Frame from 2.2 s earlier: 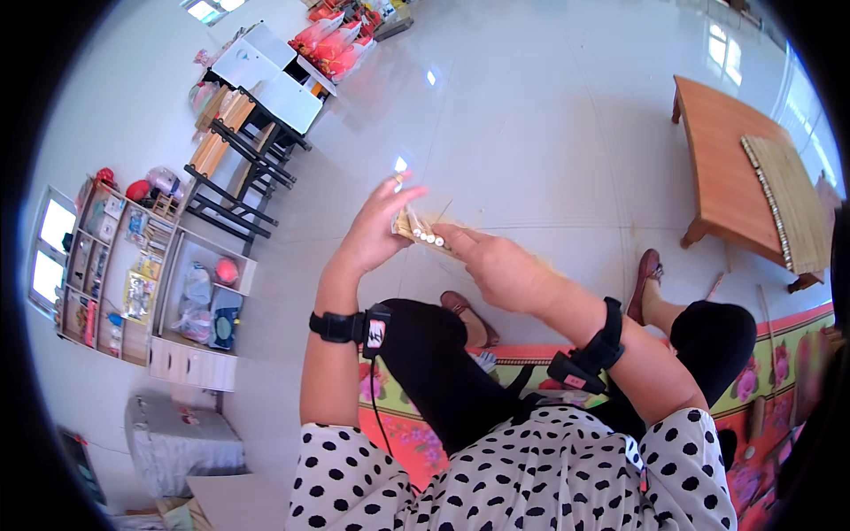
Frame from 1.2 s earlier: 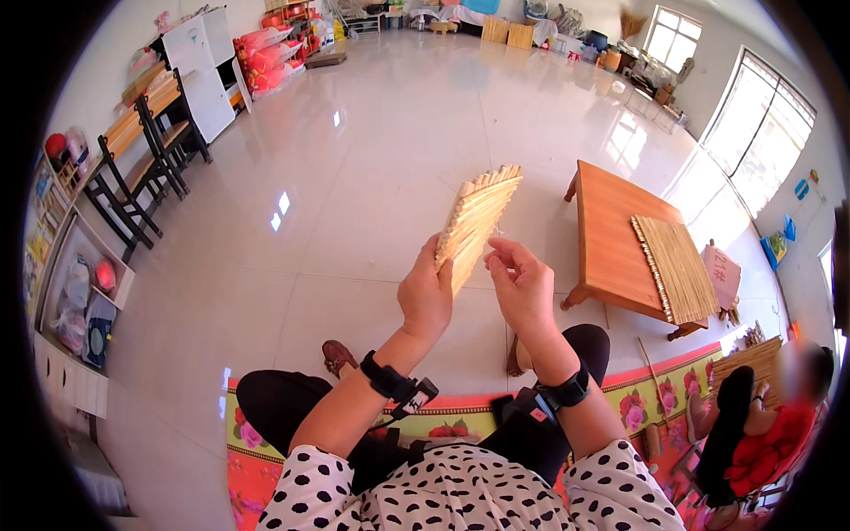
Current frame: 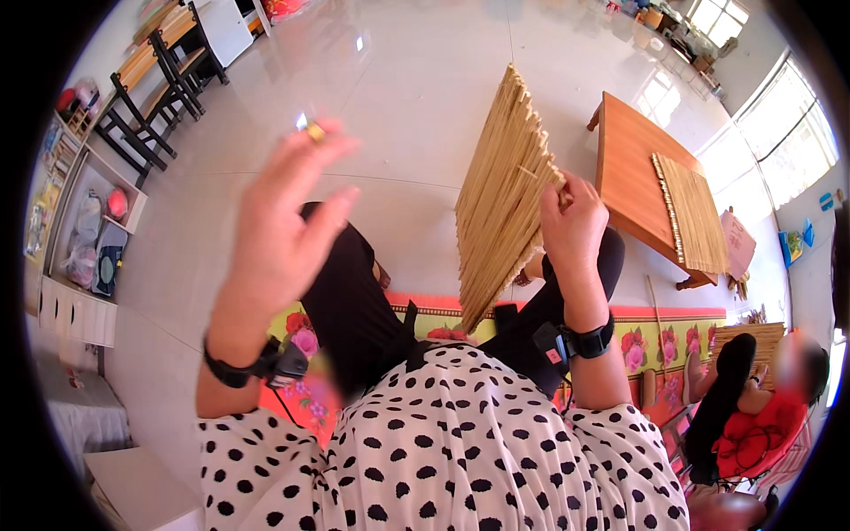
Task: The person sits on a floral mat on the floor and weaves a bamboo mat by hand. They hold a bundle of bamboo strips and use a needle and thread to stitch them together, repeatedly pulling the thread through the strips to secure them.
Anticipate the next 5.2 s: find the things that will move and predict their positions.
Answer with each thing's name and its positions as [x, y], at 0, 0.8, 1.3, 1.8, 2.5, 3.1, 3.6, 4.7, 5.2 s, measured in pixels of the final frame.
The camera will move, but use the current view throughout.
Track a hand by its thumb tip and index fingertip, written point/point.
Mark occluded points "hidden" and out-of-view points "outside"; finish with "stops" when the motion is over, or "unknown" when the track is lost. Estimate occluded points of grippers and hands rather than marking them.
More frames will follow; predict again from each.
bamboo stick mat: [505, 196] [500, 170] [497, 159] [472, 155] [493, 153] [485, 156] [480, 159] [470, 160] [491, 160]
sewing needle with white thread: [526, 171] [524, 198] [509, 209] [501, 216] [450, 211] [490, 232] hidden [449, 231] [441, 167]
left hand: [346, 195]/[350, 148] [525, 209]/[528, 209] [520, 210]/[515, 221] [511, 222]/[508, 233] [471, 198]/[471, 224] [514, 219]/[505, 238] [495, 211]/[488, 234] [405, 226]/[403, 220] [398, 152]/[396, 139]
right hand: [550, 187]/[557, 175] [537, 224]/[550, 214] [540, 219]/[549, 213] [529, 213]/[533, 209] [498, 201]/[508, 216] [522, 225]/[532, 215] [521, 223]/[531, 214] [468, 249]/[489, 256] [493, 245]/[515, 251]

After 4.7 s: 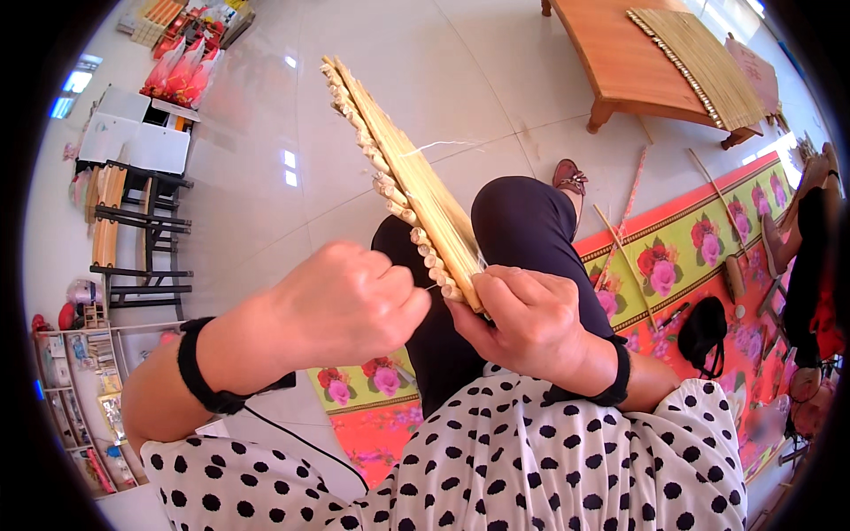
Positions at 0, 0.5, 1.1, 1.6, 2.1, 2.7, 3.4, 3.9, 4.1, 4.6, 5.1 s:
bamboo stick mat: [409, 186] [436, 164] [439, 166] [445, 166] [447, 164] [440, 174] [433, 180] [451, 180] [450, 178] [450, 175] [446, 169]
sewing needle with white thread: [432, 287] [367, 245] [331, 286] [194, 303] [488, 276] [437, 290] [449, 278] [370, 290] [420, 291] [472, 263] [500, 262]
left hand: [382, 309]/[371, 315] [309, 267]/[295, 256] [328, 301]/[362, 302] [205, 283]/[201, 274] [489, 283]/[480, 275] [408, 288]/[440, 308] [446, 290]/[456, 302] [357, 276]/[363, 241] [404, 280]/[407, 256] [459, 274]/[453, 270] [484, 283]/[482, 274]
right hand: [464, 294]/[490, 298] [492, 270]/[522, 270] [501, 283]/[522, 270] [501, 290]/[526, 283] [506, 293]/[529, 284] [484, 294]/[504, 253] [520, 272]/[524, 244] [532, 285]/[545, 238] [538, 276]/[551, 231] [535, 276]/[549, 234] [537, 262]/[553, 235]

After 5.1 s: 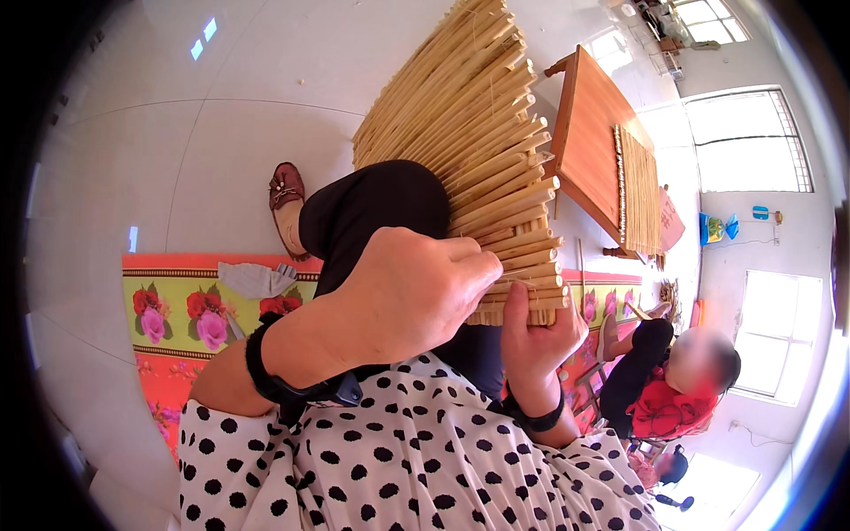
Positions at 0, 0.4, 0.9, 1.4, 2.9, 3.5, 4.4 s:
bamboo stick mat: [467, 149] [467, 150] [467, 153] [464, 151] [451, 115] [420, 114] [483, 148]
sewing needle with white thread: [507, 275] [515, 279] [504, 278] [504, 281] [279, 71] [222, 209] [465, 178]
left hand: [473, 286]/[482, 277] [473, 290]/[481, 280] [467, 286]/[476, 279] [491, 292]/[495, 277] [264, 104]/[294, 142] [205, 166]/[260, 136] [512, 241]/[497, 256]
right hand: [508, 283]/[536, 268] [509, 287]/[533, 275] [506, 283]/[531, 274] [494, 292]/[524, 268] [400, 298]/[448, 220] [383, 336]/[420, 232] [485, 281]/[522, 251]

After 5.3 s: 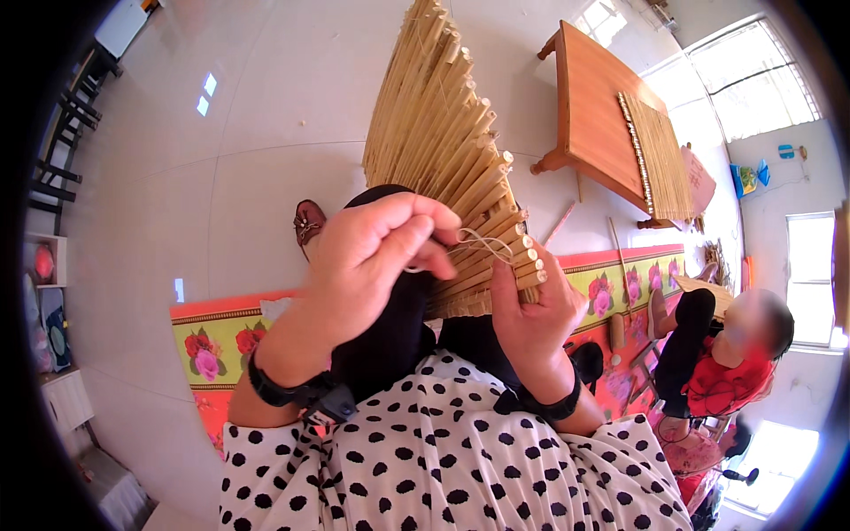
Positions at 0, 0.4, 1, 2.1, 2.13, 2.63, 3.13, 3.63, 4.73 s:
bamboo stick mat: [441, 153] [453, 167] [444, 154] [387, 171] [382, 173] [397, 183] [407, 180] [413, 178] [429, 159]
sewing needle with white thread: [458, 242] [323, 241] [493, 259] [391, 310] [385, 315] [369, 345] [367, 345] [380, 338] [412, 304]
left hand: [426, 218]/[450, 222] [294, 229]/[305, 217] [471, 281]/[491, 260] [376, 321]/[381, 312] [370, 326]/[375, 317] [350, 352]/[361, 338] [352, 352]/[363, 341] [366, 341]/[381, 329] [397, 303]/[407, 294]
right hand: [497, 261]/[518, 236] [499, 268]/[523, 238] [498, 272]/[521, 245] [413, 311]/[439, 262] [412, 313]/[436, 265] [440, 334]/[444, 300] [445, 334]/[449, 305] [450, 329]/[458, 307] [452, 315]/[471, 288]

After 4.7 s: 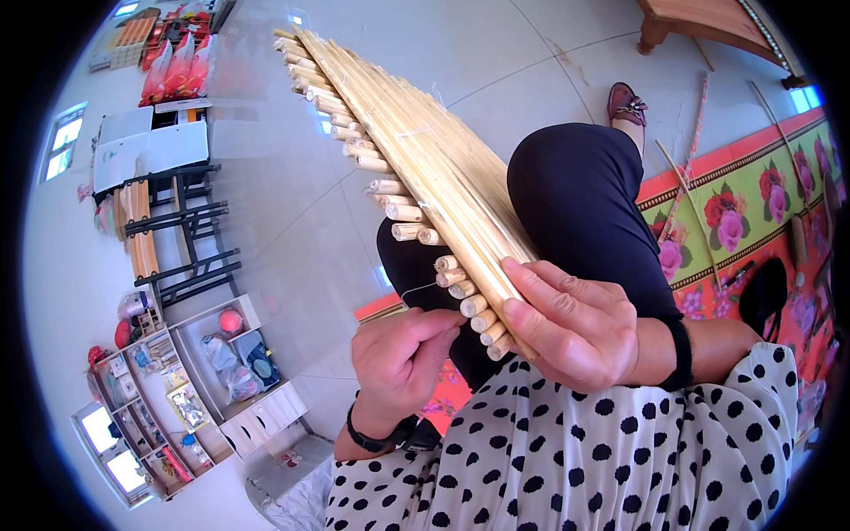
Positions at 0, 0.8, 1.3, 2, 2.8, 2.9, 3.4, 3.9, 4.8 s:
bamboo stick mat: [418, 170] [417, 169] [417, 199] [415, 198] [417, 194] [417, 193] [418, 192] [426, 190] [439, 185]
left hand: [452, 322]/[453, 316] [458, 315]/[457, 307] [421, 333]/[416, 328] [419, 343]/[416, 340] [441, 330]/[430, 332] [439, 328]/[430, 331] [441, 327]/[436, 325] [457, 325]/[450, 316] [451, 319]/[453, 318]
right hand: [515, 322]/[509, 304] [509, 325]/[501, 304] [494, 346]/[472, 320] [499, 346]/[469, 323] [498, 347]/[481, 312] [502, 341]/[485, 311] [509, 339]/[483, 311] [508, 333]/[501, 291] [502, 328]/[506, 285]

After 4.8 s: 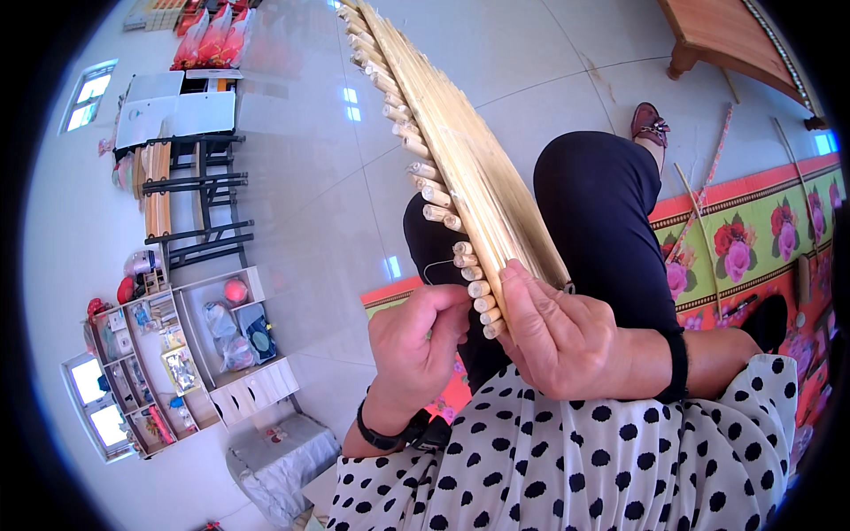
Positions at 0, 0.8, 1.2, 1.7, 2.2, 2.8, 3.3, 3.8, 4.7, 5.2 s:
bamboo stick mat: [465, 173] [448, 177] [436, 183] [439, 180] [436, 184] [429, 192] [423, 164] [445, 121] [530, 60] [558, 118]
sewing needle with white thread: hidden hidden hidden hidden hidden [449, 244] [434, 80] hidden hidden [578, 169]
left hand: [460, 301]/[462, 300] [398, 286]/[389, 261] [395, 275]/[384, 260] [403, 286]/[396, 266] [404, 289]/[395, 261] [386, 261]/[363, 230] [355, 207]/[292, 162] [404, 167]/[387, 121] [561, 190]/[535, 154] [603, 287]/[579, 229]
right hand: [507, 314]/[516, 271] [464, 323]/[454, 271] [441, 328]/[419, 288] [444, 340]/[418, 301] [446, 345]/[421, 305] [462, 308]/[446, 267] [483, 154]/[448, 116] [516, 18]/outside [503, 14]/outside [600, 181]/[622, 137]

